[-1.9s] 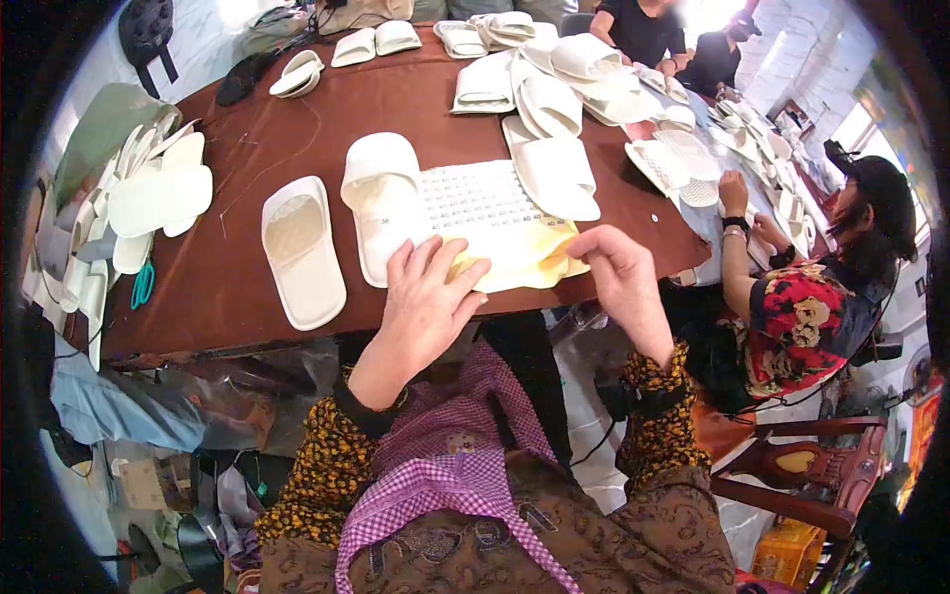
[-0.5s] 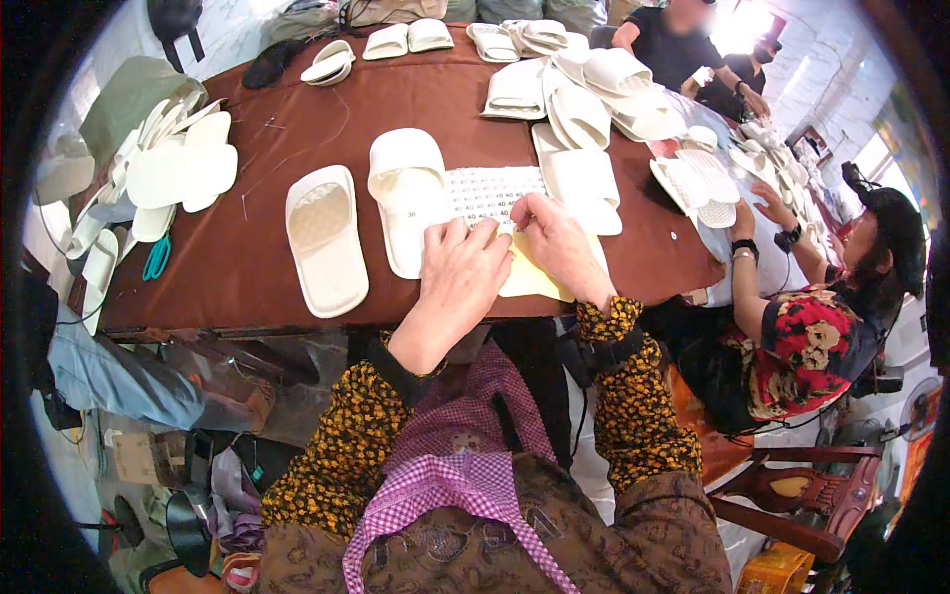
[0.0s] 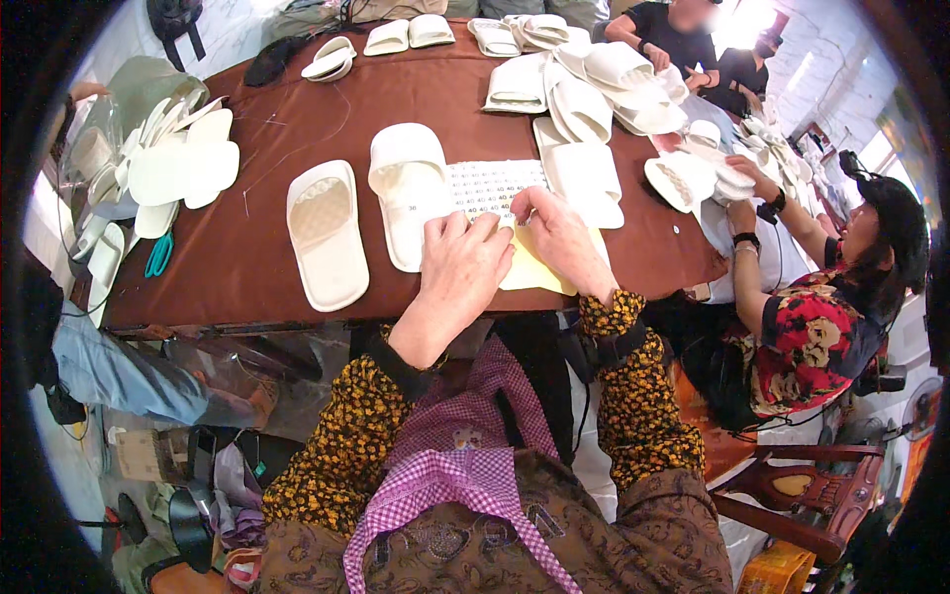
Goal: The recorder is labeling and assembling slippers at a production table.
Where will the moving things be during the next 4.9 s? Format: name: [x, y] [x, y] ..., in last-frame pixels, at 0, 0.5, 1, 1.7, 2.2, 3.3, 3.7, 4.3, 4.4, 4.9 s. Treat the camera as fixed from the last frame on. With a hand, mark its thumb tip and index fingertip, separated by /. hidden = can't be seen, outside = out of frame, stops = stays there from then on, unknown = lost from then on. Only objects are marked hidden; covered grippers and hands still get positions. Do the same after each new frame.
small round size sticker: hidden hidden hidden hidden [522, 215] [645, 179] [655, 153] [345, 167] [349, 191] [363, 235]
right hand: [536, 216]/[524, 211] [537, 217]/[529, 210] [539, 214]/[527, 208] [539, 212]/[530, 203] [530, 219]/[525, 207] [648, 167]/[646, 136] [662, 138]/[651, 107] [349, 161]/[332, 154] [352, 184]/[337, 178] [368, 210]/[356, 215]

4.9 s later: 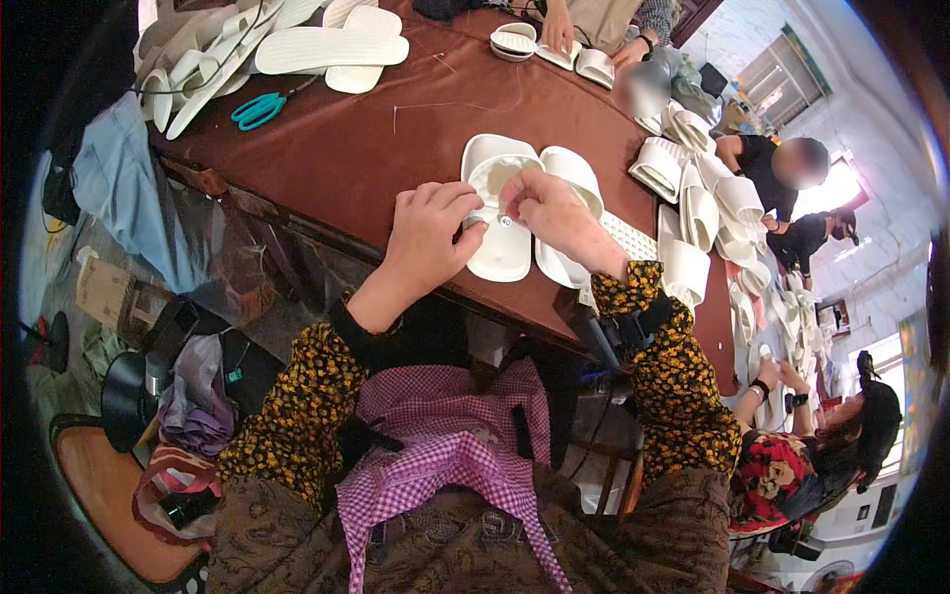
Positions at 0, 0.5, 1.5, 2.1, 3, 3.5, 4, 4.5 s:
white slide slipper: [499, 205] [500, 208] [500, 205] [494, 209] [481, 202] [469, 195] [483, 179] [500, 222]
white slide slipper: [568, 200] [568, 200] [568, 200] [568, 200] [546, 222] [614, 224] [622, 261] [580, 316]
small round size sticker: [505, 221] [502, 220] hidden [492, 219] [479, 218] [473, 212] hidden hidden
left hand: [479, 228]/[476, 206] [471, 231]/[491, 221] [472, 227]/[486, 217] [469, 229]/[472, 210] [476, 169]/[487, 127] [459, 165]/[465, 120] [474, 211]/[435, 138] [486, 277]/[462, 194]
right hand: [524, 204]/[509, 201] [519, 197]/[507, 193] [524, 207]/[509, 203] [577, 187]/[558, 178] [563, 175]/[573, 168] [647, 197]/[646, 195] [677, 305]/[669, 310] [589, 356]/[586, 356]

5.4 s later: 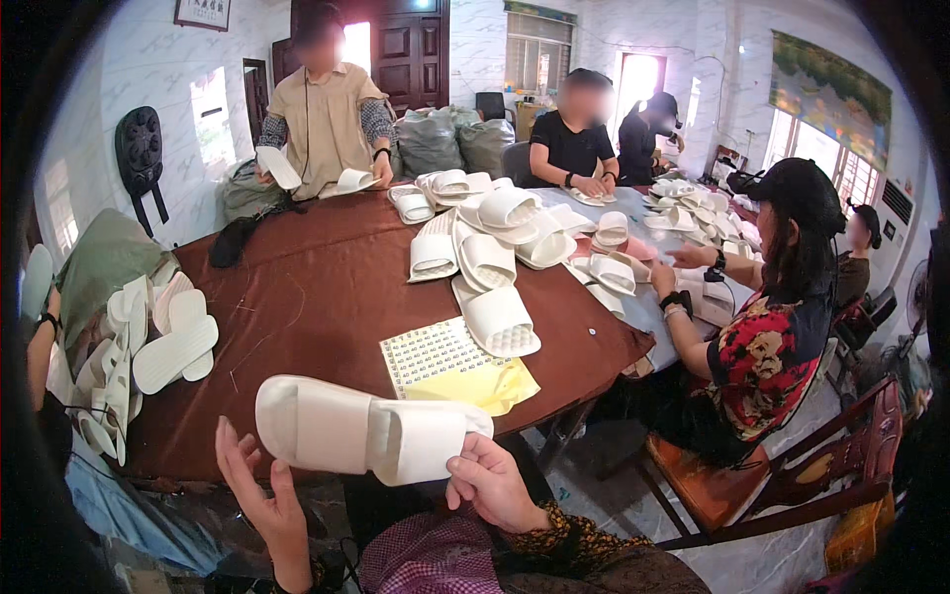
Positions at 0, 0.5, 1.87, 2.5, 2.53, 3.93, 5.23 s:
white slide slipper: [327, 425] [339, 453] [597, 241] [552, 281] stops
white slide slipper: [423, 441] [428, 455] [634, 278] [577, 302] stops
left hand: [272, 460]/[230, 427] [295, 462]/[268, 428] [284, 455]/[270, 418] outside outside [296, 328]/[295, 316] [315, 300]/[277, 270]
right hand: [453, 458]/[445, 453] [454, 477]/[445, 466] [659, 297]/[662, 295] [599, 311]/[594, 299] [600, 312]/[597, 299] [548, 325]/[535, 319] [560, 349]/[553, 348]

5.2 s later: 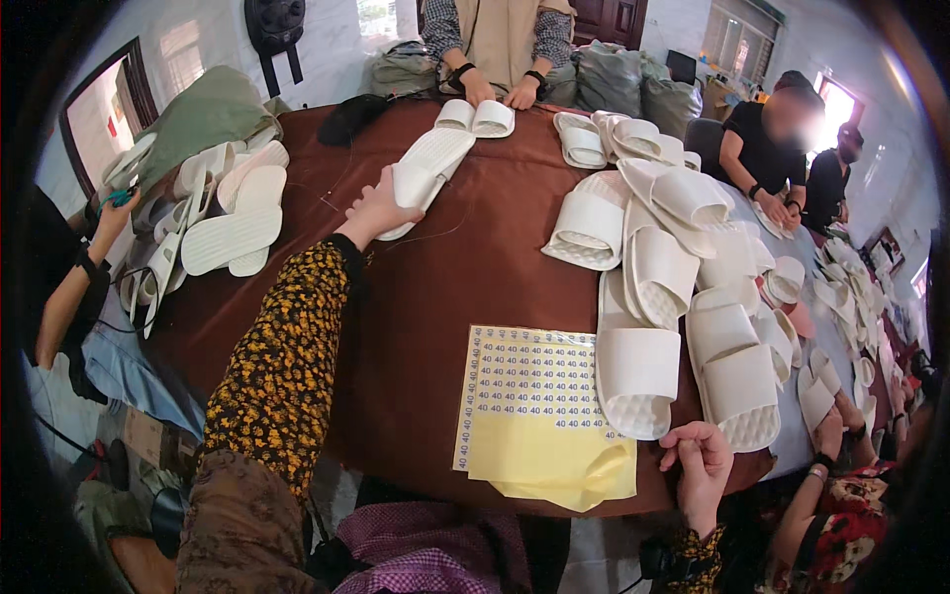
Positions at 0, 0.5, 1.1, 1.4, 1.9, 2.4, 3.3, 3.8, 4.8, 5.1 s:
white slide slipper: [438, 156] [452, 169] [429, 269] [403, 293] [429, 351] [537, 527] [604, 547] [564, 592] [657, 417] [641, 421]
white slide slipper: [410, 193] [390, 234] [341, 420] [335, 435] [344, 486] [385, 583] [427, 583] [412, 582] [362, 406] [363, 410]
left hand: [419, 219]/[385, 168] [376, 206]/[395, 224] [290, 380]/[351, 381] [293, 407]/[347, 406] [305, 468]/[349, 439] [338, 568]/[390, 503] [331, 502]/[405, 501] [346, 497]/[393, 499] [257, 405]/[263, 342] [260, 403]/[263, 348]
right hand: [685, 437]/[678, 433] [684, 431]/[677, 426] [674, 429]/[667, 424] [676, 426]/[669, 421] [679, 424]/[672, 418] [691, 466]/[687, 434] [687, 493]/[674, 455] [673, 543]/[670, 517] [774, 477]/[747, 469] [769, 475]/[744, 467]

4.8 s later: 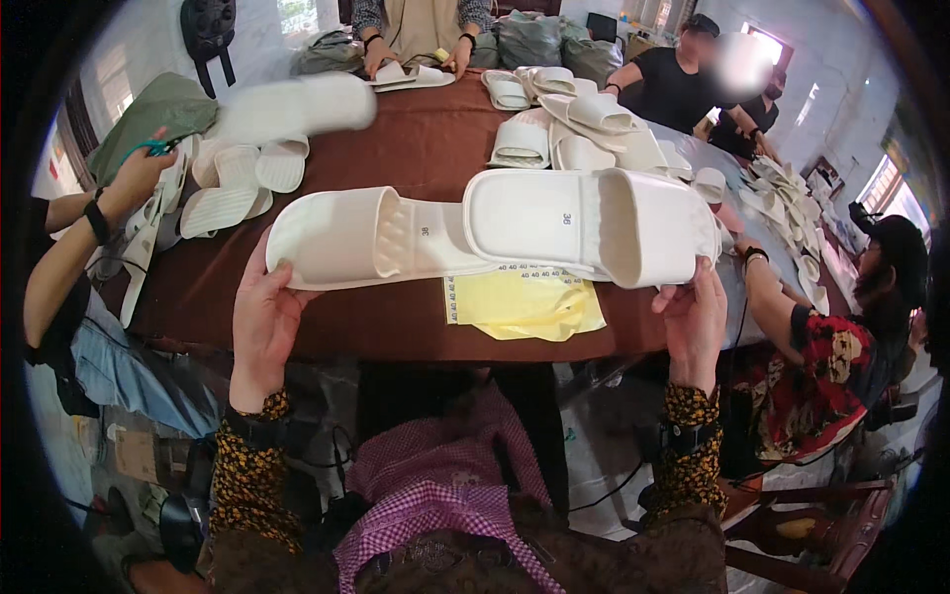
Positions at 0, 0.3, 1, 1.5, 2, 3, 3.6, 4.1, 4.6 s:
white slide slipper: [594, 224] [583, 230] [503, 272] [430, 263] [323, 310] [333, 289] [354, 243] stops
white slide slipper: [378, 239] [375, 255] [391, 234] [349, 243] [421, 264] [423, 290] [425, 282] [440, 273] [449, 267]
small round size sticker: [425, 230] [419, 252] hidden hidden hidden [436, 301] [439, 298] [454, 294] [461, 291]
left hand: [288, 261]/[289, 221] [286, 269]/[285, 232] [328, 209]/[328, 192] [392, 336]/[405, 293] [329, 351]/[329, 324] [332, 308]/[318, 272] [433, 339]/[415, 301] [449, 335]/[425, 294] [459, 329]/[435, 288]
right hand: [707, 257]/[683, 258] [701, 255]/[679, 257] [583, 192]/[568, 200] [511, 153]/[501, 184] [462, 264]/[458, 230] [461, 314]/[457, 290] [456, 299]/[438, 281] [464, 289]/[446, 271] [467, 274]/[455, 261]

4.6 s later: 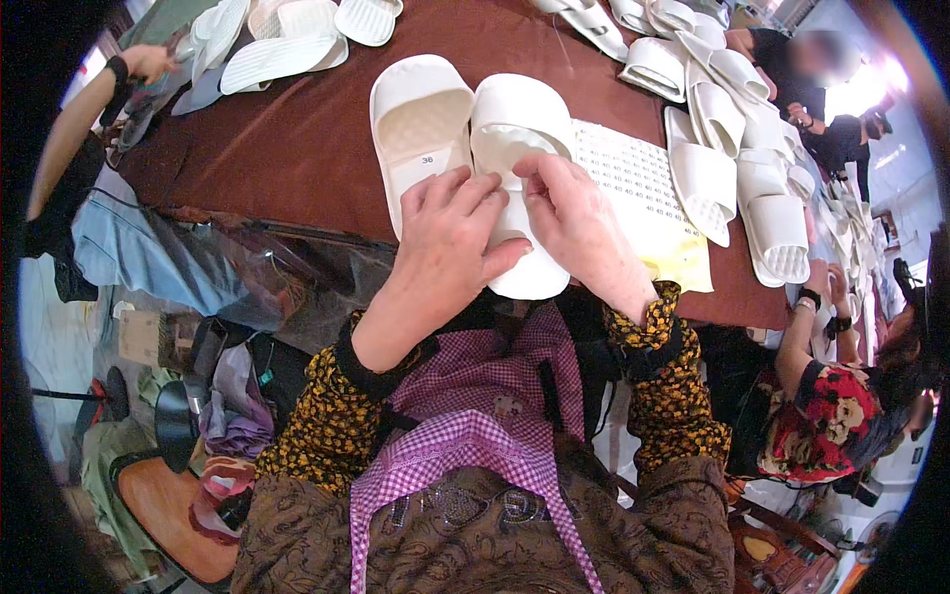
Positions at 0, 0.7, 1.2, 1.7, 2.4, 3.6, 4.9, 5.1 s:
white slide slipper: [423, 137] [423, 137] [423, 137] [423, 137] [423, 137] [380, 197] [541, 117] [584, 106]
white slide slipper: [522, 178] [517, 179] [515, 175] [520, 186] [520, 186] [544, 197] [656, 108] [693, 129]
small round size sticker: [528, 208] [539, 206] [521, 234] [637, 232] [553, 262] hidden hidden hidden
left hand: [516, 249]/[499, 197] [516, 252]/[500, 202] [504, 249]/[494, 197] [455, 195]/[453, 151] [367, 42]/[354, 66] [306, 140]/[317, 139] [506, 152]/[507, 121] [548, 119]/[556, 109]
right hand: [540, 191]/[529, 172] [553, 197]/[544, 168] [536, 217]/[528, 186] [647, 222]/[645, 193] [567, 247]/[561, 212] [556, 81]/[539, 71] [710, 112]/[710, 99] [739, 143]/[743, 127]

